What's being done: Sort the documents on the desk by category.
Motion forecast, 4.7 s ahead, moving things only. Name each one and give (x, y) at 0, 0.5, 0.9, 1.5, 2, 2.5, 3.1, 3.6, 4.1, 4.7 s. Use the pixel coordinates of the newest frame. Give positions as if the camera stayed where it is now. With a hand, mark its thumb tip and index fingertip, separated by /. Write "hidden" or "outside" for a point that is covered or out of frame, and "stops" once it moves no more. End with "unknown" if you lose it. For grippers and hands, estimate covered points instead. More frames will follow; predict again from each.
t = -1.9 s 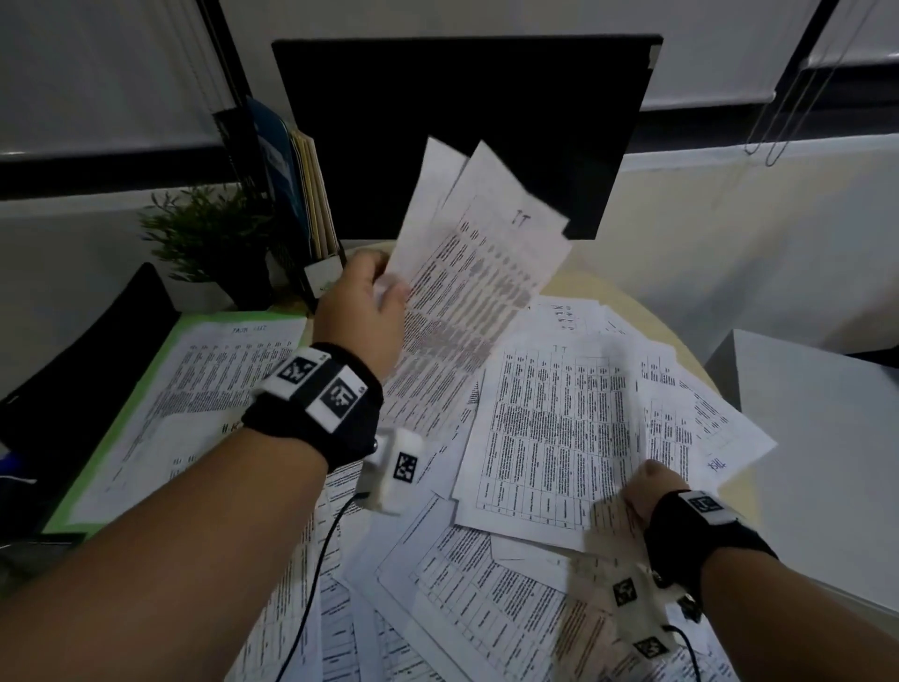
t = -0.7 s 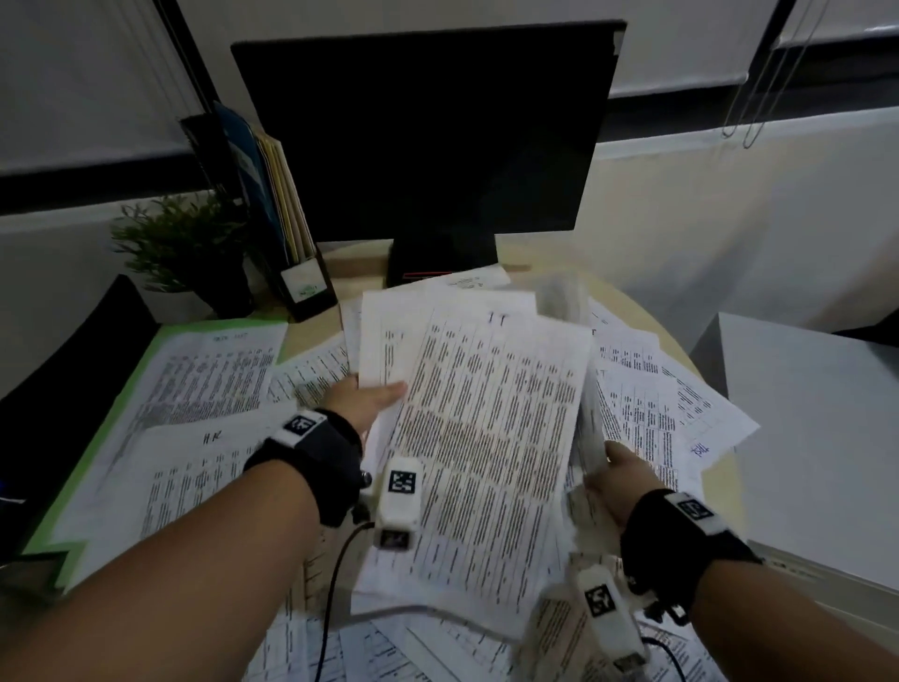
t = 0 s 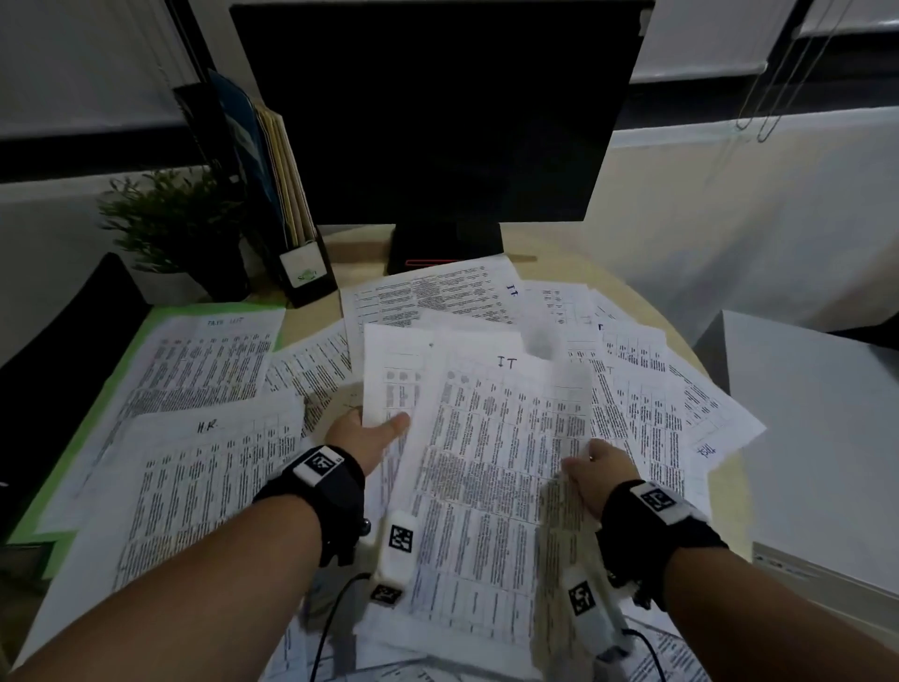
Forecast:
stack of printed sheets marked IT: (478, 492) (481, 506) (462, 501) (440, 498) (432, 497) (427, 492) (240, 318) (98, 331) (66, 365) (126, 375)
printed sheet faintly marked IT: (520, 335) (489, 326) (499, 340) hidden hidden hidden hidden hidden hidden hidden
printed sheet marked HR: hidden hidden hidden (572, 393) (557, 426) (558, 406) (423, 388) (261, 529) (226, 552) (223, 495)
left hand: (405, 415)/(393, 410) (403, 419)/(375, 425) (407, 426)/(385, 419) (404, 473)/(389, 459) (379, 475)/(350, 462) (375, 474)/(361, 458) (193, 356)/(197, 356) (57, 372)/(39, 378) (21, 402)/(15, 395) (73, 400)/(66, 388)
right hand: (570, 460)/(574, 467) (569, 467)/(555, 444) (549, 468)/(553, 455) (516, 434)/(527, 422) (569, 478)/(638, 447) (642, 417)/(628, 413) (492, 418)/(478, 428) (348, 511)/(358, 494) (303, 551)/(317, 531) (415, 477)/(436, 484)

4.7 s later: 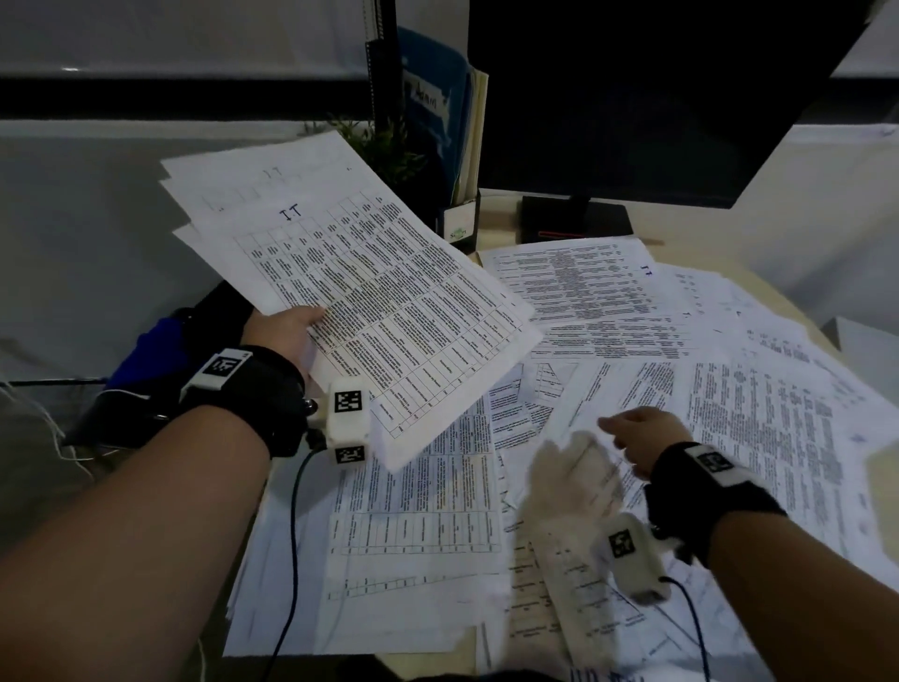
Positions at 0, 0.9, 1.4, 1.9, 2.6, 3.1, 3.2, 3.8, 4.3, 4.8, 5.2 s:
stack of printed sheets marked IT: (365, 295) (628, 463) (623, 462) (618, 462) (604, 498) (665, 412) (694, 408) (756, 423) (739, 428) (739, 417) (745, 419)
printed sheet lightly marked IT: (773, 443) (773, 443) (779, 435) (816, 425) (670, 415) (667, 401) (697, 401) (761, 414) (745, 419) (749, 410) (751, 409)
printed sheet with small blue IT label: (576, 281) (576, 281) (576, 281) (576, 281) (576, 281) (576, 281) (576, 281) (574, 280) (545, 286) (556, 293) (630, 266)
left hand: (330, 310)/(314, 300) (578, 422)/(544, 418) (587, 441)/(528, 428) (584, 442)/(529, 426) (564, 382)/(533, 412) (617, 387)/(602, 369) (646, 376)/(635, 359) (617, 353)/(579, 325) (595, 372)/(579, 332) (583, 356)/(572, 331) (603, 307)/(594, 312)
right hand: (597, 423)/(609, 432) (772, 503)/(838, 511) (765, 508)/(848, 490) outside (779, 437)/(769, 430) (755, 403)/(772, 397) (768, 416)/(768, 410) (820, 458)/(837, 460) (817, 449)/(821, 454) (815, 452)/(830, 457) (819, 452)/(831, 457)

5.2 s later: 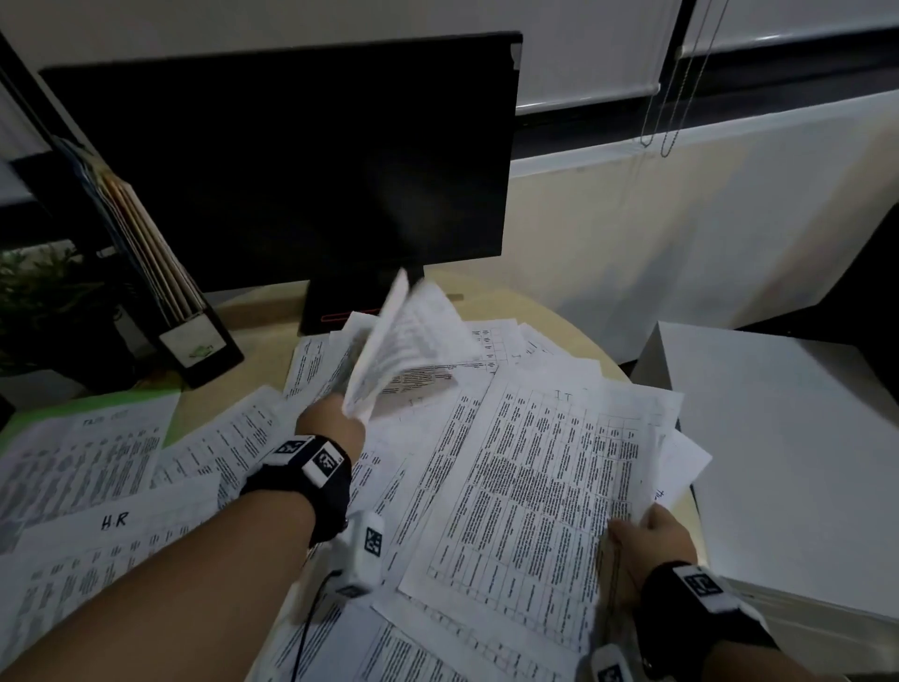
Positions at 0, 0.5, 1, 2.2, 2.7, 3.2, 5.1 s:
stack of printed sheets marked IT: (541, 499) (571, 518) (575, 543) (455, 535) (394, 599) (389, 591) (385, 594)
printed sheet with small blue IT label: (400, 345) (478, 452) (518, 470) (458, 567) (391, 612) (385, 609) (369, 614)
printed sheet with bold blue IT label: (516, 532) (516, 532) (516, 532) (516, 532) (516, 532) (480, 529) hidden
left hand: (353, 413)/(350, 419) (509, 546)/(499, 539) (568, 564)/(542, 540) (374, 662)/(385, 566) (302, 617)/(274, 555) (308, 619)/(284, 566) (304, 614)/(289, 573)
right hand: (616, 524)/(626, 528) (612, 512)/(642, 505) (624, 463)/(623, 489) (513, 499)/(522, 447) (519, 556)/(578, 536) (511, 568)/(578, 522) unknown

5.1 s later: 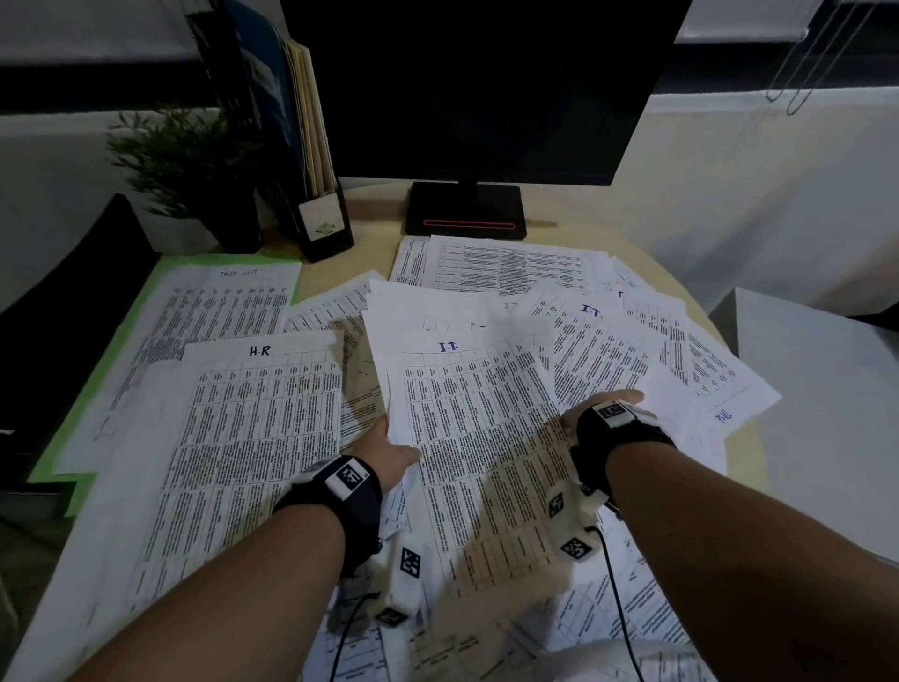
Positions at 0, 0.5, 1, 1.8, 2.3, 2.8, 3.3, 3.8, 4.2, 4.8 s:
stack of printed sheets marked IT: (478, 450) (473, 448) (480, 449) (485, 515) (478, 464) (484, 459) (502, 457) (502, 457) (501, 451) (523, 449)
printed sheet with bold blue IT label: hidden (586, 357) (591, 357) (533, 340) (479, 460) (485, 456) (506, 458) (504, 457) (502, 451) (524, 449)
printed sheet marked I.T.: hidden hidden hidden (691, 608) (691, 608) (691, 608) (691, 608) (683, 617) (721, 558) (725, 557)
printed table sheets marked HR: hidden hidden hidden hidden (604, 396) (635, 435) (702, 405) (822, 441) stops
left hand: (415, 449)/(397, 421) (417, 451)/(403, 421) (417, 449)/(395, 416) (422, 380)/(405, 405) (436, 458)/(384, 416) (442, 458)/(394, 426) (448, 453)/(431, 447) (450, 451)/(421, 439) (446, 453)/(430, 437) (460, 441)/(452, 432)

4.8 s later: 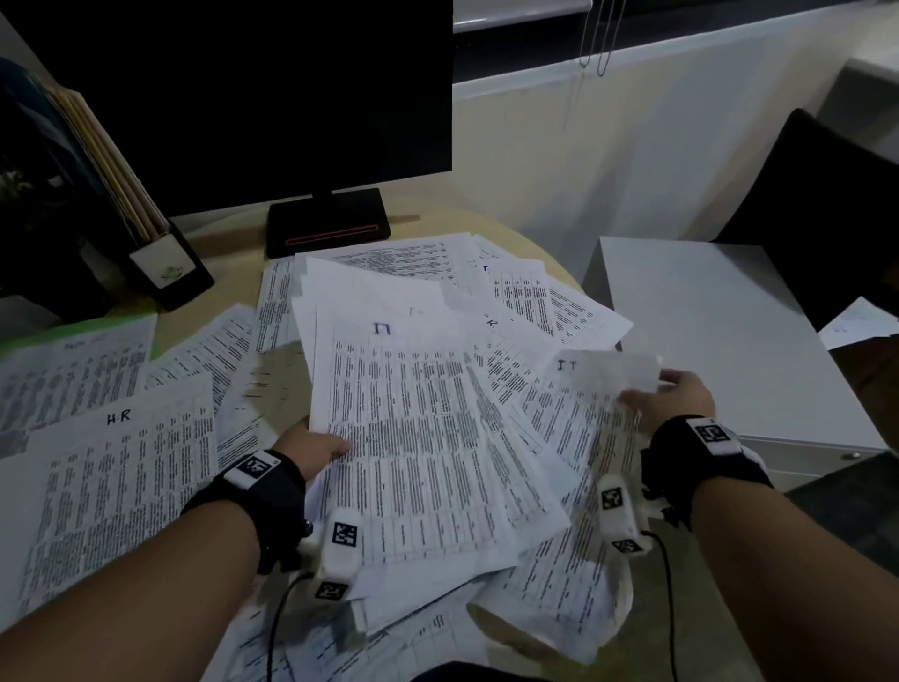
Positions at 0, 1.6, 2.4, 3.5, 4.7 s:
stack of printed sheets marked IT: (414, 436) (422, 460) (444, 396) (419, 293) (130, 617)
printed sheet with bold blue IT label: (414, 436) (422, 461) hidden hidden hidden
printed sheet marked I.T.: (583, 478) (489, 230) (440, 394) (410, 295) (122, 619)
left hand: (348, 447)/(342, 441) (348, 455)/(342, 444) (384, 410)/(376, 367) (338, 251)/(323, 219) (23, 564)/outside
right hand: (626, 400)/(653, 383) (569, 169)/(569, 177) (478, 349)/(523, 330) (490, 191)/(523, 145) (188, 538)/(222, 510)

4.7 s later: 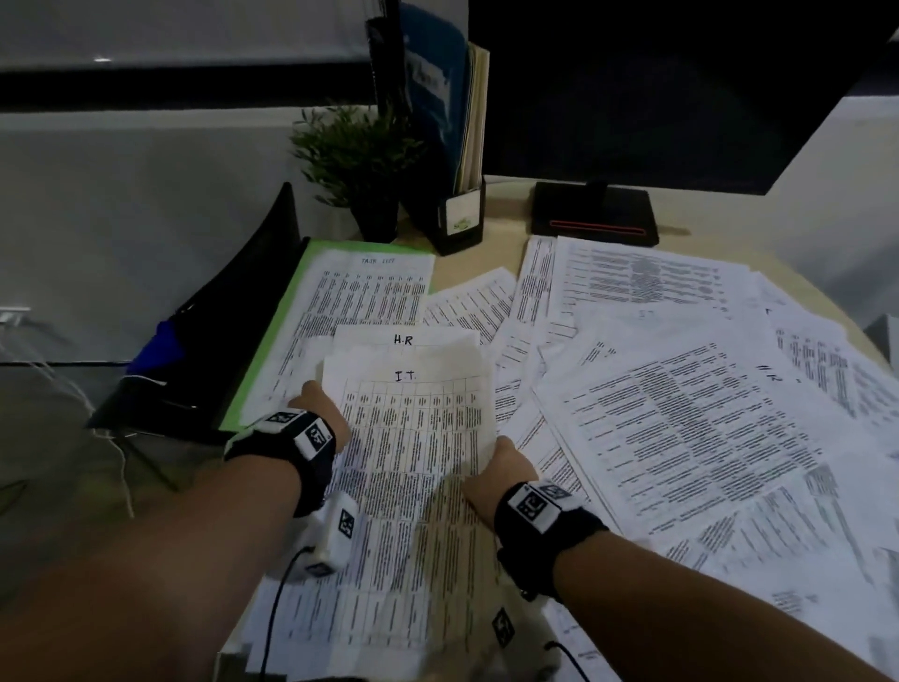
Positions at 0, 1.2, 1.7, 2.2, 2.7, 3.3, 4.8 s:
stack of printed sheets marked IT: (400, 506) (392, 478) stops
printed sheet marked I.T.: (400, 506) (392, 478) stops
printed table sheets marked HR: (681, 429) (766, 444) (741, 418) (716, 423) (703, 436) (660, 421) (636, 424)
printed table sheets marked HR: hidden hidden hidden (865, 438) (817, 405) (727, 419) (770, 376)
left hand: (331, 425)/(308, 397) (698, 525)/(646, 395) (644, 441)/(622, 432) (644, 433)/(603, 425) (635, 458)/(609, 450) (632, 479)/(618, 456) (588, 440)/(595, 424)
right hand: (462, 464)/(483, 451) (821, 500)/(823, 509) (817, 485)/(827, 473) (819, 488)/(853, 512) outside (816, 499)/(813, 488) (892, 457)/(865, 451)

